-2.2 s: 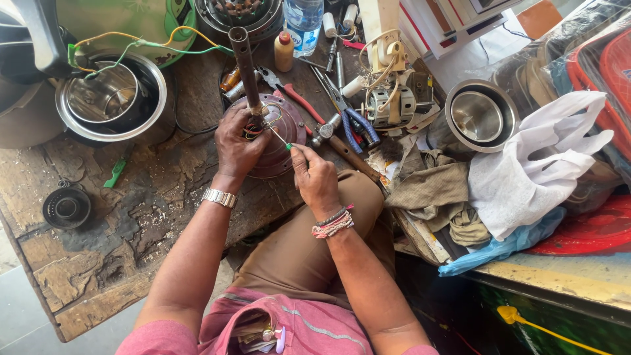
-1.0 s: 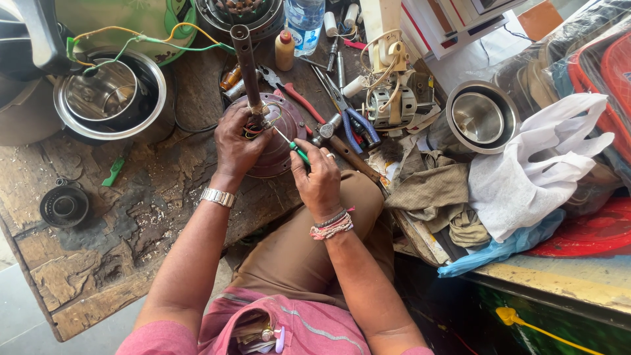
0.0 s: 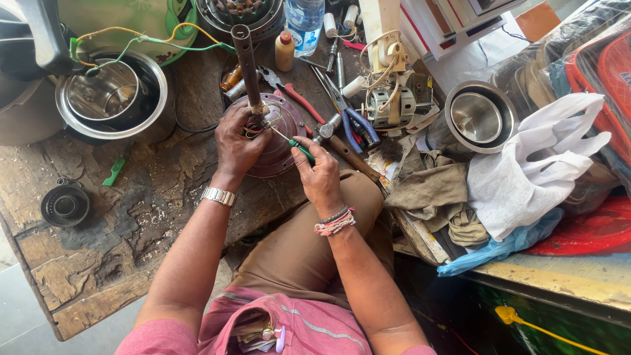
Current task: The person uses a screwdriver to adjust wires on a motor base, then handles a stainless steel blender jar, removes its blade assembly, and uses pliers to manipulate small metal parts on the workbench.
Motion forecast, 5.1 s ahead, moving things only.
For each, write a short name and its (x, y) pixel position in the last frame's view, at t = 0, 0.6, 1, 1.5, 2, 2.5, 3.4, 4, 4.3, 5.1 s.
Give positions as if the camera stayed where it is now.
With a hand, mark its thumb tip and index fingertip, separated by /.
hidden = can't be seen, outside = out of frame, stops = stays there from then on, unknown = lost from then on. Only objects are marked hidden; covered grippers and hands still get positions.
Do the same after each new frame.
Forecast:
green-handled screwdriver: (293, 143) (286, 146) (290, 144) (292, 145) (288, 147) (288, 146) (282, 142) (286, 144) (288, 155) (285, 150)
right hand: (293, 150)/(296, 138) (285, 152)/(292, 140) (293, 151)/(293, 149) (291, 151)/(295, 139) (286, 153)/(292, 140) (287, 152)/(293, 140) (280, 152)/(284, 135) (290, 151)/(285, 147) (287, 162)/(291, 148) (283, 154)/(286, 141)

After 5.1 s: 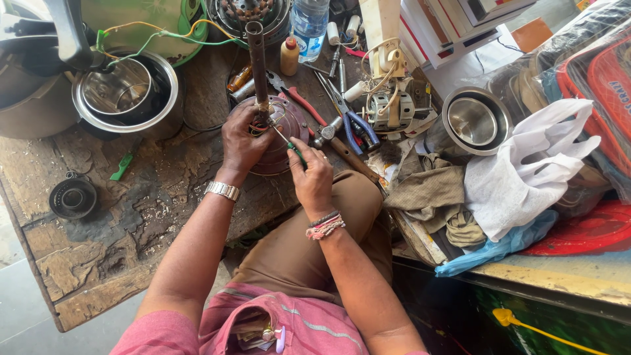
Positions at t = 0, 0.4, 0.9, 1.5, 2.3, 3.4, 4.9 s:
green-handled screwdriver: (291, 146) (287, 138) (292, 144) (291, 146) (287, 140) (321, 136) (293, 128)
left hand: (279, 125)/(268, 107) (273, 123)/(265, 105) (277, 127)/(267, 106) (278, 127)/(266, 106) (275, 125)/(267, 104) (275, 135)/(264, 104) (261, 116)/(252, 95)
right hand: (289, 149)/(292, 138) (287, 139)/(290, 132) (303, 143)/(298, 150) (290, 151)/(295, 140) (287, 143)/(291, 136) (330, 113)/(320, 123) (277, 122)/(278, 112)

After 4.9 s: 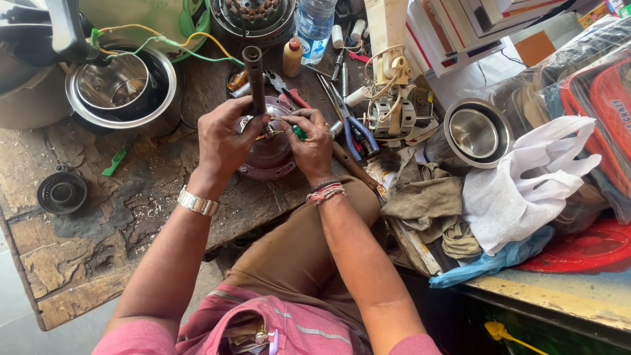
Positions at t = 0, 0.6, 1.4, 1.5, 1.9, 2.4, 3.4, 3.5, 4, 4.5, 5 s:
maroon fan motor with rod: (268, 141) (273, 142) (274, 142) (274, 141) (274, 140) (279, 144) (269, 141) (271, 142) (273, 138) (222, 205) (85, 232)
green-handled screwdriver: (298, 131) (299, 135) (312, 129) (314, 130) (343, 134) (340, 134) (337, 132) stops
left hand: (268, 118)/(260, 96) (280, 119)/(278, 97) (280, 118)/(277, 97) (279, 116)/(277, 97) (284, 103)/(284, 81) (282, 82)/(281, 80) (294, 94)/(276, 98) (301, 94)/(281, 102) (285, 42)/(284, 71) (222, 109)/(219, 120) outside/(17, 186)
right hand: (282, 124)/(284, 114) (287, 126)/(287, 118) (293, 121)/(293, 115) (294, 123)/(294, 114) (328, 122)/(328, 117) (324, 122)/(325, 116) (323, 123)/(323, 118) (322, 123)/(322, 117) (322, 124)/(323, 117) (323, 124)/(324, 118) (317, 128)/(318, 122)

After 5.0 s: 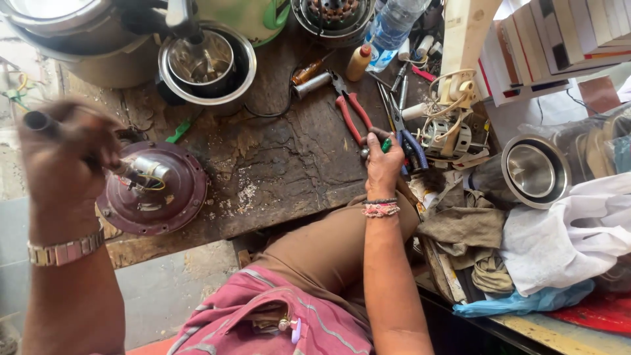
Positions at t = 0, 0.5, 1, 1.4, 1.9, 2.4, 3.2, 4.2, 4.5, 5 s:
green-handled screwdriver: (385, 145) (379, 144) (381, 146) (378, 144) (390, 135) (373, 106) stops
large steel blender jar with black handle: (207, 71) (207, 71) (207, 71) (207, 71) (207, 71) (206, 57) (331, 130) (324, 120) (329, 123) (336, 133)
small steel jar: (200, 58) (200, 58) (200, 58) (200, 58) (200, 58) (200, 57) (337, 134) (340, 124) (335, 119) (316, 104)
round black lid: (128, 139) (128, 139) (144, 104) stops
left hand: (91, 122)/(108, 133) (85, 103)/(84, 119) (128, 108)/(102, 106) (191, 117)/(161, 85) (299, 198)/(311, 167) (225, 101)/(221, 99) (345, 165)/(348, 153) (363, 156)/(353, 146) (348, 155)/(347, 138) (330, 152)/(325, 142)
right hand: (370, 134)/(372, 129) (364, 134)/(365, 128) (366, 136)/(366, 130) (371, 133)/(371, 128) (388, 126)/(396, 126) (367, 129)/(378, 118) (355, 138)/(368, 125) (363, 132)/(363, 124) (373, 130)/(364, 124) (365, 139)/(354, 125)

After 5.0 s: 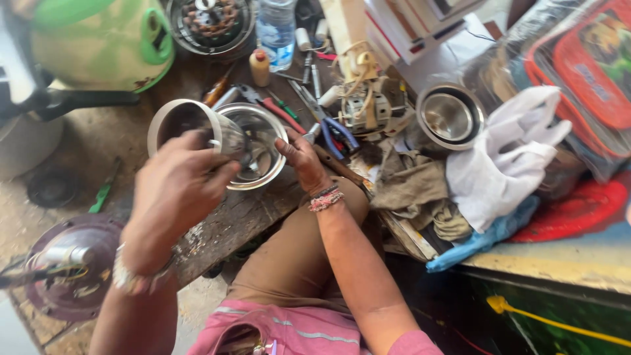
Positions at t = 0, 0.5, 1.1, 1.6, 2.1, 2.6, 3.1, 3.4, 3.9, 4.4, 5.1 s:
large steel blender jar with black handle: (248, 146) (253, 134) (270, 115) (286, 108) (281, 107) (275, 112) (271, 114) (247, 132) (234, 134) stops
small steel jar: (194, 133) (133, 181) (103, 145) stops
khaki rag: (409, 183) (409, 183) (409, 183) (409, 183) (409, 183) (409, 183) (409, 183) (409, 183) (409, 183) (416, 168) (291, 182)
left hand: (233, 171)/(228, 162) (180, 189)/(173, 190) (233, 175)/(213, 150) (242, 165)/(229, 151) (214, 155)/(216, 159) (175, 161)/(176, 160) (66, 198)/(63, 195) (141, 163)/(139, 161) (201, 181)/(183, 199) (249, 222)/(242, 183) (268, 234)/(277, 182)
right hand: (278, 141)/(267, 130) (286, 138)/(280, 120) (307, 130)/(303, 118) (322, 126)/(318, 124) (319, 125)/(316, 122) (311, 127)/(309, 116) (304, 128)/(300, 110) (286, 136)/(283, 119) (331, 151)/(333, 138) (444, 174)/(444, 162) (279, 194)/(286, 166)

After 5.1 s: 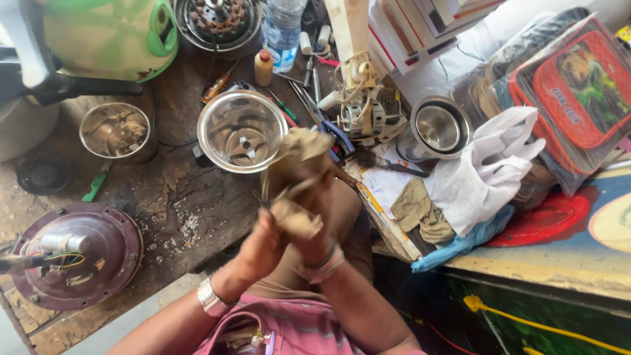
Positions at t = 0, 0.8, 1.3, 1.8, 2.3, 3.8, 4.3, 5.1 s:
large steel blender jar with black handle: (243, 131) (243, 131) (234, 133) (212, 145) (211, 185) (243, 198) (219, 202) (218, 200)
khaki rag: (298, 177) (278, 172) (250, 144) hidden hidden hidden hidden hidden
red-handled pliers: (288, 119) (288, 119) (288, 119) (288, 119) (288, 119) (288, 119) (288, 119) (266, 96)
left hand: (278, 224)/(288, 175) (296, 233)/(275, 178) (247, 146)/(251, 126) (230, 158)/(228, 154) (234, 195)/(226, 161) (254, 197)/(262, 161) (221, 207)/(230, 170) (222, 198)/(225, 171)
right hand: (286, 188)/(294, 162) (337, 204)/(301, 180) (274, 201)/(274, 192) (274, 204)/(274, 196) (281, 203)/(299, 159) (245, 196)/(278, 150) (267, 149)/(271, 136) (283, 96)/(277, 109)

